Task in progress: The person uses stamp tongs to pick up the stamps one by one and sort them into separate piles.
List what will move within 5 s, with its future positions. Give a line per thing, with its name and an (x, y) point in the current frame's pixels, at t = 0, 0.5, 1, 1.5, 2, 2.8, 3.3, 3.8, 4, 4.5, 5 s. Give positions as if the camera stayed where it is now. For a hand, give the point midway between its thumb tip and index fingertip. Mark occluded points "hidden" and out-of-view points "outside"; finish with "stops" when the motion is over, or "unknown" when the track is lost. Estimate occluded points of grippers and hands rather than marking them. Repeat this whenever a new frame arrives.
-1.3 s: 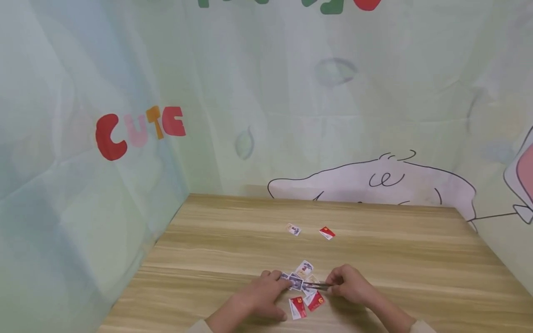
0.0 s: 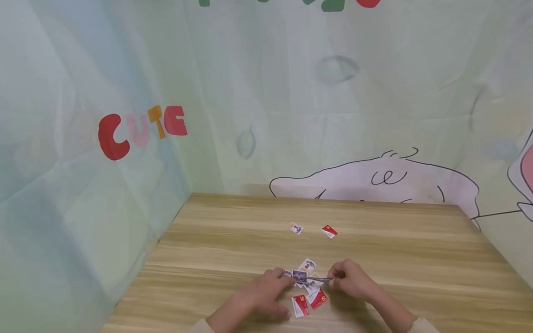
metal stamp tongs: (323, 279) (331, 280) (339, 280) (348, 276) (355, 271) (367, 267) (374, 262) (379, 260) (381, 259) (385, 257) (384, 251)
purple stamp with white border: (300, 277) (308, 276) (316, 274) (325, 269) (333, 263) (345, 256) (352, 250) (358, 246) (361, 245) (364, 243) (366, 237)
left hand: (283, 296) (287, 295) (292, 293) (293, 286) stops
right hand: (320, 281) (327, 282) (335, 283) (342, 279) (350, 273) (362, 268) (369, 264) (373, 262) (376, 260) (379, 259) (379, 254)

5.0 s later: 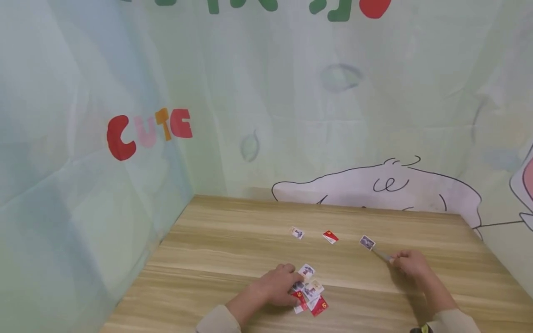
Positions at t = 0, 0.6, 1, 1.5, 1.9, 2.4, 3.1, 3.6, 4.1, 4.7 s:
metal stamp tongs: (386, 257) (387, 256) (388, 254) (391, 257) (392, 259) (393, 256) (394, 261) (385, 265) (370, 262) (360, 262)
right hand: (380, 260) (383, 259) (383, 260) (386, 263) (388, 266) (389, 262) (383, 262) (375, 265) (362, 262) (351, 262)

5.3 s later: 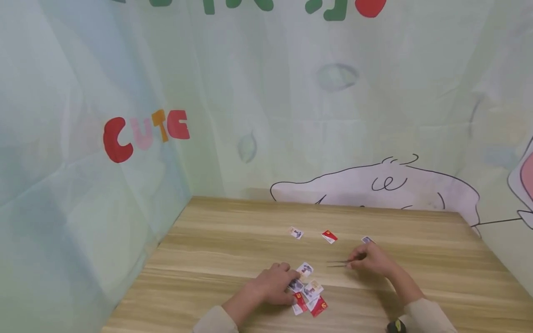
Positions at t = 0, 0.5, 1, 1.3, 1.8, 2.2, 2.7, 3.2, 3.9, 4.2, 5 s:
metal stamp tongs: (344, 264) (335, 266) (328, 264) (326, 264) (327, 265) (329, 262) (331, 262) (332, 258) (330, 251) (329, 246) (323, 239)
cream illustrated stamp: (305, 270) (305, 270) (305, 270) (305, 270) (304, 270) (305, 265) (306, 263) (308, 257) (306, 249) (306, 244) (302, 235)
right hand: (336, 262) (330, 265) (323, 264) (321, 264) (319, 264) (323, 261) (326, 261) (326, 258) (324, 252) (323, 248) (319, 241)

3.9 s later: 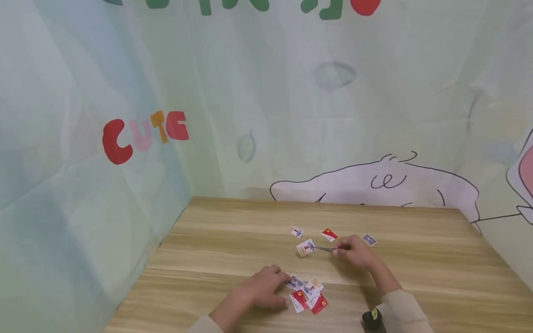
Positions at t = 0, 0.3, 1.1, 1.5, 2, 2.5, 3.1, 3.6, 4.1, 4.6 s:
metal stamp tongs: (330, 250) (329, 245) (323, 237) (319, 236) (318, 237) (322, 239) (325, 243) (325, 254) (323, 264) (319, 273)
cream illustrated stamp: (306, 248) (305, 243) (302, 234) stops
right hand: (323, 250) (323, 246) (318, 239) (313, 236) (312, 237) (315, 242) (321, 245) (319, 255) (317, 264) (316, 272)

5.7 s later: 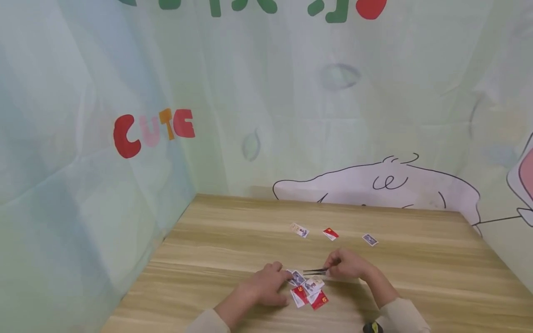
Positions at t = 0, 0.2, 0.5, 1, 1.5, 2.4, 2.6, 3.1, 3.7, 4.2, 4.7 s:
purple stamp with white border: (298, 278) (297, 278) (296, 278) (296, 278) (295, 276) (296, 275) (294, 274) (293, 273) (295, 274) (300, 271) (306, 268)
left hand: (281, 287) (280, 288) (282, 292) (282, 292) (283, 295) (283, 292) (280, 290) (281, 291) (281, 291) (282, 291) (289, 295)

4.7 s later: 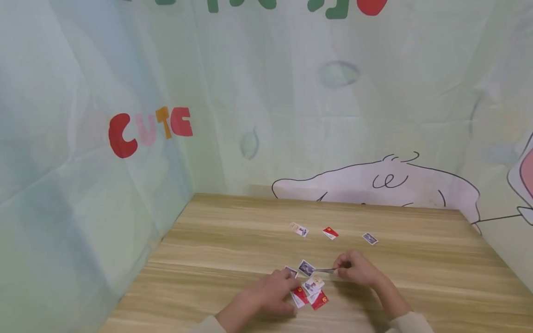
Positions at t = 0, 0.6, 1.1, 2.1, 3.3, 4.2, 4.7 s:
metal stamp tongs: (329, 270) (337, 268) (341, 267) (362, 264) (386, 256) (395, 252) (399, 253)
purple stamp with white border: (306, 268) (314, 265) (318, 263) (339, 261) (363, 248) (374, 240) (378, 240)
left hand: (289, 296) (296, 298) (297, 299) stops
right hand: (324, 270) (331, 268) (336, 268) (355, 265) (379, 257) (389, 252) (392, 253)

